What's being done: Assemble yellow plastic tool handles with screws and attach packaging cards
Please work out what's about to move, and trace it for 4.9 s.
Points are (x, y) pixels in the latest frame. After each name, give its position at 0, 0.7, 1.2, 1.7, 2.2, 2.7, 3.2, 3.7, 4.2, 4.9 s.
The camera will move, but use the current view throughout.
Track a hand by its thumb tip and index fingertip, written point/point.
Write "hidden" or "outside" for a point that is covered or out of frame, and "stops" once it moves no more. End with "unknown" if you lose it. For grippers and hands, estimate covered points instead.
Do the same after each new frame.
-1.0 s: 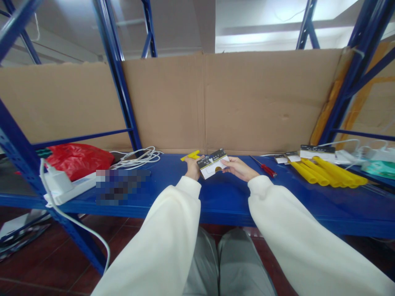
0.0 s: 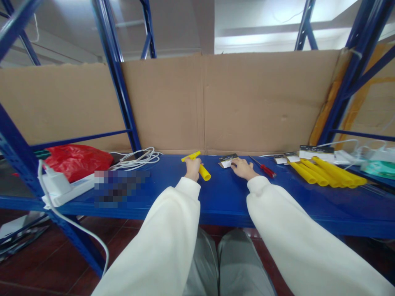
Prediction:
yellow T-shaped plastic handle: (200, 167) (207, 174) (209, 177) (210, 177) (208, 173) (205, 171) (200, 170) (198, 171) (198, 174) (198, 178)
black and white packaging card: (228, 161) (241, 159) (241, 157) stops
red-handled screwdriver: (264, 168) (264, 168) (264, 168) (263, 166) (262, 165) (261, 163) (251, 157) (243, 162) stops
left hand: (200, 161)/(194, 154) (211, 168)/(207, 158) (217, 170)/(214, 159) (216, 171)/(211, 157) (213, 164)/(212, 158) (209, 160)/(211, 160) (206, 161)/(207, 162) (203, 161)/(205, 162) unknown
right hand: (231, 165)/(228, 163) (237, 161)/(236, 160) (239, 160)/(237, 160) (243, 157)/(241, 153) unknown

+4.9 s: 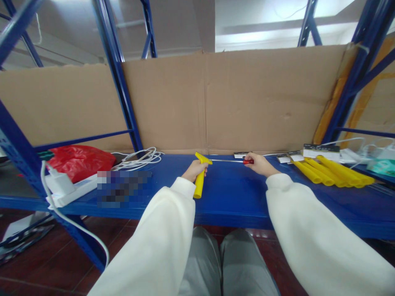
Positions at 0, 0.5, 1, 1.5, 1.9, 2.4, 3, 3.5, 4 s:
right hand: (246, 163)/(245, 161) (245, 164)/(244, 162) (245, 164)/(244, 162) (245, 163)/(244, 162) (248, 163)/(244, 162) (247, 164)/(243, 165) (247, 165)/(243, 162) (247, 167)/(244, 166) (245, 168)/(245, 171)

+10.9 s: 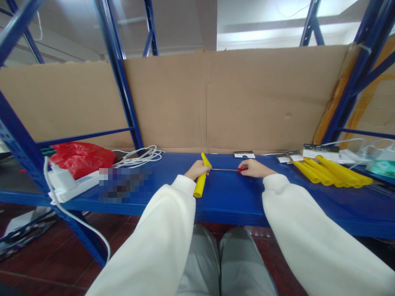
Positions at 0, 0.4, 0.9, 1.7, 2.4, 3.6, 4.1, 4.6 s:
right hand: (241, 172)/(237, 172) (231, 170)/(227, 166) (213, 165)/(211, 167) (222, 163)/(219, 166) (208, 173)/(211, 174) (215, 167)/(217, 168) (249, 158)/(252, 160) (254, 161)/(250, 161)

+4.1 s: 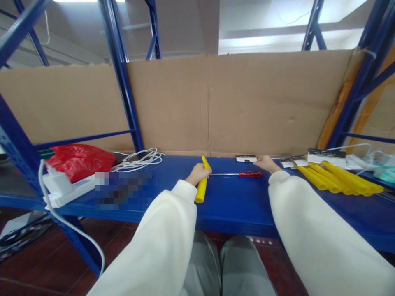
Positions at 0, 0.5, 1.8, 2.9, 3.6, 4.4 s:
red-handled screwdriver: (241, 174) (241, 174) (241, 174) (241, 174) (240, 174) (248, 171)
left hand: (209, 173)/(210, 174) (209, 173)/(210, 174) (209, 174)/(210, 174) (209, 174)/(211, 175) (209, 171)/(202, 164) (210, 168)/(205, 163)
right hand: (251, 162)/(254, 164) (256, 165)/(252, 165) (266, 167)/(258, 164) (257, 169)/(248, 166) (242, 168)/(242, 171) (250, 174)/(251, 171)

